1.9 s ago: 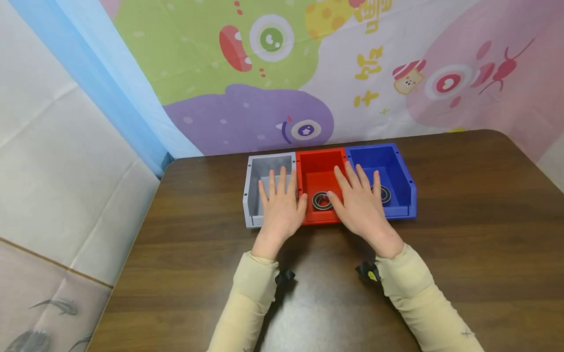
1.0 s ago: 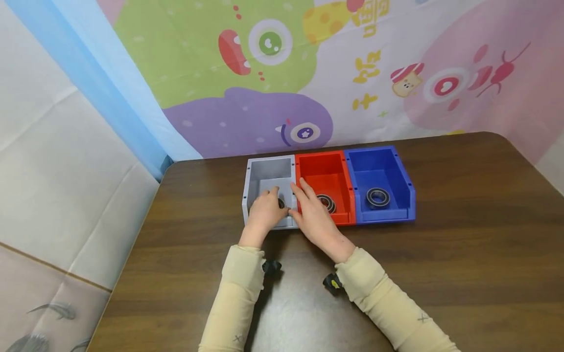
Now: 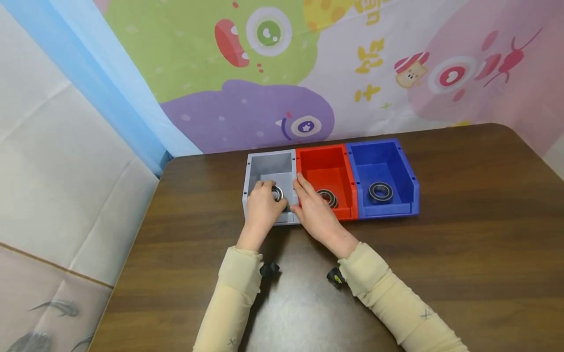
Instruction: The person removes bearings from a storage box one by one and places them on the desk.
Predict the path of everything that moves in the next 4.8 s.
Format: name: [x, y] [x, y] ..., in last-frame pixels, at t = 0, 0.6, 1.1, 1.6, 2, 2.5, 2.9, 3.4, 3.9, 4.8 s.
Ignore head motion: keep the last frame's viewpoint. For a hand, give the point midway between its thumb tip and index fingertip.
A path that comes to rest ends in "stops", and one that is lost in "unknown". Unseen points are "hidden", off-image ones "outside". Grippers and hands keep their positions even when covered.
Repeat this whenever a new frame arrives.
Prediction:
black and silver ball bearing: [275, 194] [264, 209] [269, 230] [266, 246] [264, 246] [261, 245] stops
left hand: [277, 191] [269, 203] [273, 226] [267, 243] [263, 244] [265, 240] [271, 210] [270, 201] [274, 200] [276, 200]

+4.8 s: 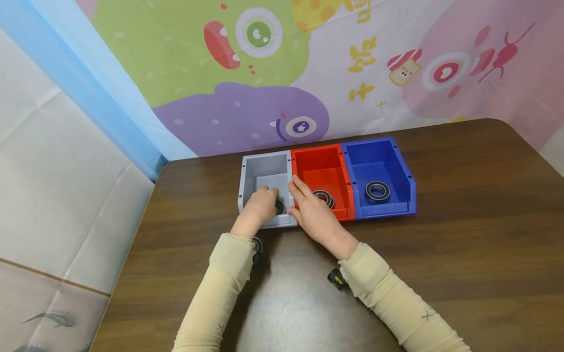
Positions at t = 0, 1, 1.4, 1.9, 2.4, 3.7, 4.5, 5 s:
black and silver ball bearing: [279, 206] [279, 203] [275, 200] [278, 220] [286, 249] stops
left hand: [273, 203] [272, 196] [267, 193] [270, 207] [279, 236] [286, 213] [294, 190] [295, 190]
right hand: [285, 195] [285, 195] [285, 195] [286, 195] [286, 195] [287, 194] [304, 196] [306, 198]

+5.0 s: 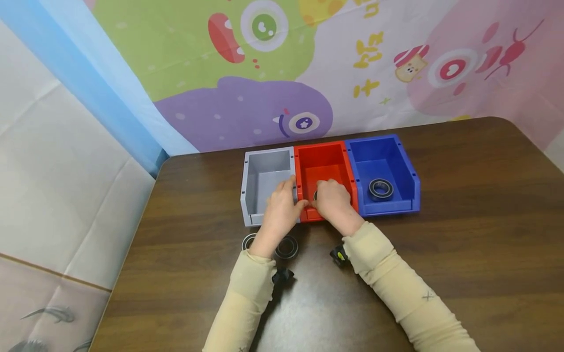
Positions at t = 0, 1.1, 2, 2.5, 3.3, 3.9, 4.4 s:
black and silver ball bearing: [320, 196] [320, 194] [323, 191] [322, 208] [324, 231] [321, 242] [320, 243]
right hand: [309, 195] [311, 194] [309, 193] [309, 210] [312, 233] [310, 243] [310, 243]

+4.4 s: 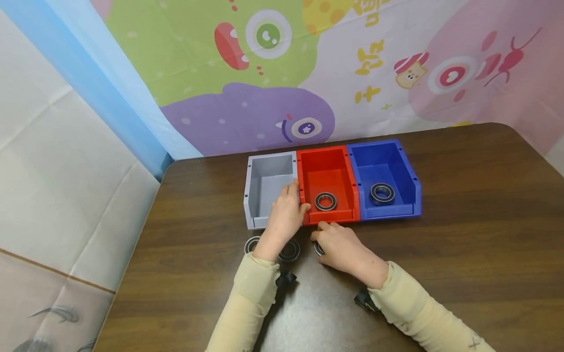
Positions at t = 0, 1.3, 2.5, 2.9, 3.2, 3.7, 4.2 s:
right hand: [312, 247] [315, 222] [309, 205] stops

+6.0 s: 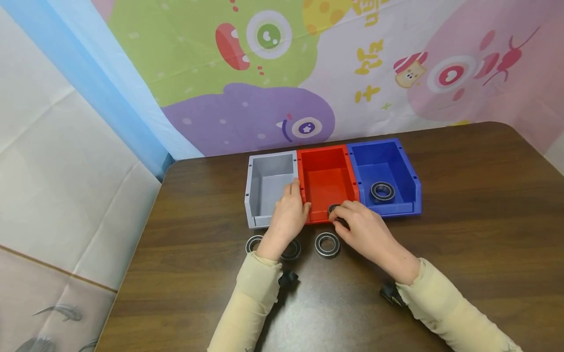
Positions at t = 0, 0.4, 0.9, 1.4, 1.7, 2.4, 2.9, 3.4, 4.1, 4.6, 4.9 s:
black and silver ball bearing: [337, 214] [341, 223] [351, 235] [350, 236] [349, 235] [349, 237] stops
left hand: [300, 189] [299, 189] [300, 189] [300, 189] [300, 189] [300, 189] [321, 180] [351, 193] stops
right hand: [328, 219] [333, 228] [339, 236] [340, 242] [341, 245] [342, 238] [370, 185] [363, 188] stops

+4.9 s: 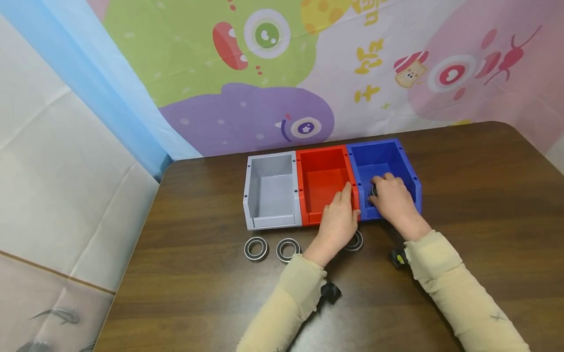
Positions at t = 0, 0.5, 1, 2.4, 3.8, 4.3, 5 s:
black and silver ball bearing: [375, 191] [378, 191] [383, 198] [386, 240] stops
right hand: [365, 189] [364, 189] [368, 197] [370, 241] [363, 241] [363, 241] [370, 201]

